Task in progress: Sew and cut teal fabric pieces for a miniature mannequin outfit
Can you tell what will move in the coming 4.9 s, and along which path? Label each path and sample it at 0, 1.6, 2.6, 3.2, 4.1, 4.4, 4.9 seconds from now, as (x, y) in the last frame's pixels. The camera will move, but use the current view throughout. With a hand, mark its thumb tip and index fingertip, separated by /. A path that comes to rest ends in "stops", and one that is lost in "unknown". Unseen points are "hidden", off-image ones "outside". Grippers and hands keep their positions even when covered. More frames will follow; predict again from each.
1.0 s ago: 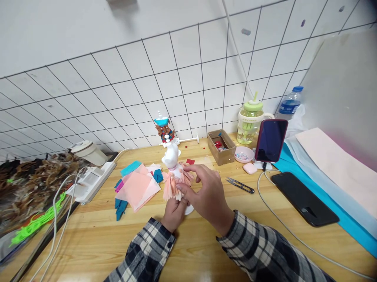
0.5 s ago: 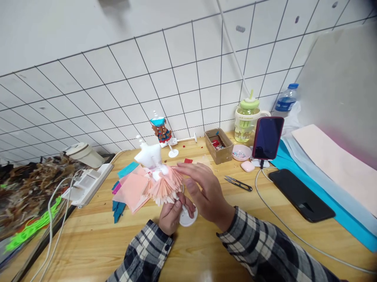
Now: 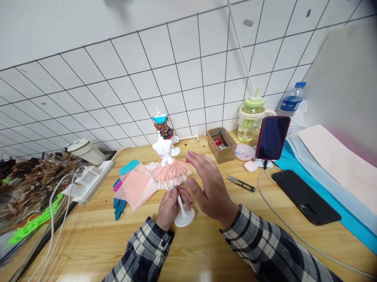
white mini mannequin with peach skirt: (171, 174) (172, 171) (194, 147) (182, 143) (198, 152) (192, 153) (207, 152)
left hand: (177, 187)/(187, 196) (178, 187)/(183, 186) (195, 156)/(196, 159) (195, 165)/(197, 175) (205, 178)/(205, 187) (201, 177)/(203, 183) (209, 182)/(215, 196)
right hand: (190, 181)/(185, 159) (177, 207)/(167, 187) (210, 188)/(201, 187) (214, 165)/(207, 160) (215, 164)/(210, 159) (211, 170)/(203, 164) (216, 169)/(212, 159)

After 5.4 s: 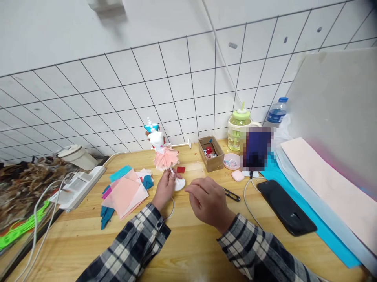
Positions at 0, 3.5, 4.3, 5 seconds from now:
white mini mannequin with peach skirt: (166, 158) (177, 157) stops
turquoise fabric strip: (120, 173) hidden (170, 169) (192, 210)
right hand: (192, 195)/(184, 193) (190, 213)/(200, 182) (193, 161)/(194, 156) (207, 197)/(209, 197)

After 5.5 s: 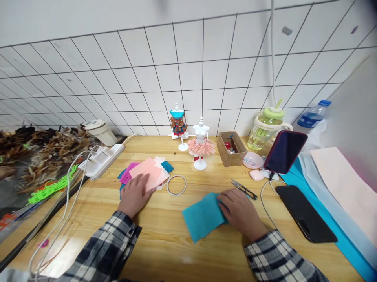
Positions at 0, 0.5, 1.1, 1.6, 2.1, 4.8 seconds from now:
turquoise fabric strip: (204, 215) (201, 211) (210, 216) (190, 197) (196, 218) (207, 219)
left hand: (153, 187)/(151, 176) (148, 183)/(141, 170) (204, 208)/(201, 201) (188, 193)/(188, 186) (144, 179)/(142, 180) unknown
right hand: (221, 203)/(217, 198) (219, 209)/(214, 198) (223, 204)/(223, 199) (217, 190)/(212, 184) (223, 202)/(218, 191) (231, 197)/(225, 188)

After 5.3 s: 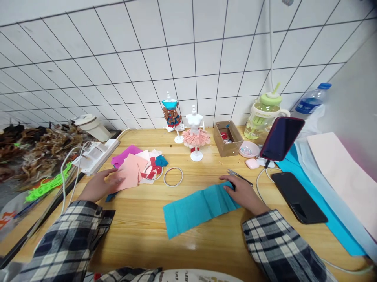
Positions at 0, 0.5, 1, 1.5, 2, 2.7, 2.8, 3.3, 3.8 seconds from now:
turquoise fabric strip: (200, 208) (200, 208) (200, 208) (209, 208) (208, 210) (216, 218) (202, 209) (184, 208) (184, 208)
folded peach fabric piece: (126, 175) (143, 185) (181, 207) (233, 193) (220, 179) (225, 187) (225, 189) (216, 198) (216, 199)
right hand: (226, 186)/(220, 179) (226, 186)/(220, 179) (213, 197)/(207, 178) (240, 184)/(239, 184) (231, 181)/(229, 180) (225, 184)/(226, 183) (224, 187)/(223, 187) (219, 194)/(220, 194) (219, 195)/(220, 194)

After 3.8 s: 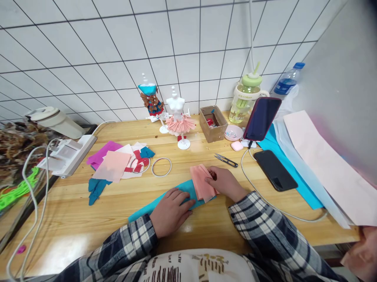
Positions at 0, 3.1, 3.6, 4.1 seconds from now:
turquoise fabric strip: (174, 196) (173, 197) (173, 199) (163, 200)
folded dark teal fabric: hidden (101, 158) (117, 170) (144, 189)
bunch of peach, pink and red fabric scraps: (117, 164) (109, 155) (99, 153) (99, 153)
left hand: (191, 212)/(196, 204) (92, 157)/(91, 160) unknown
right hand: (207, 179)/(208, 178) (203, 181)/(199, 175) (203, 185)/(201, 184) (172, 191)/(172, 161)

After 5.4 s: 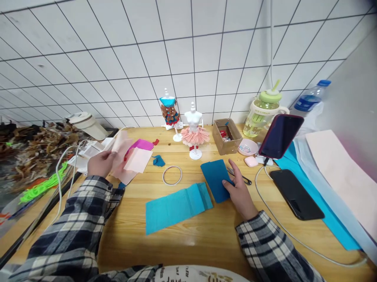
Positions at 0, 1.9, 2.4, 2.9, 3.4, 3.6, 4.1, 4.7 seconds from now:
folded dark teal fabric: (217, 180) (217, 179) (217, 180) (216, 181) (213, 181) (213, 203) (204, 197) (212, 203)
pale pink fabric piece: (118, 150) (130, 163) (132, 156) (149, 165) (186, 185) (189, 195) (188, 230) (200, 215)
bunch of peach, pink and red fabric scraps: (130, 159) (130, 168) stops
left hand: (118, 153)/(114, 154) (131, 152)/(127, 152) (128, 150)/(126, 150) unknown
right hand: (223, 180)/(230, 160) (223, 179)/(225, 164) (223, 178)/(224, 165) (222, 181)/(225, 165) (220, 194)/(221, 169) (211, 199)/(214, 182) (202, 214)/(210, 211) (211, 196)/(210, 190)

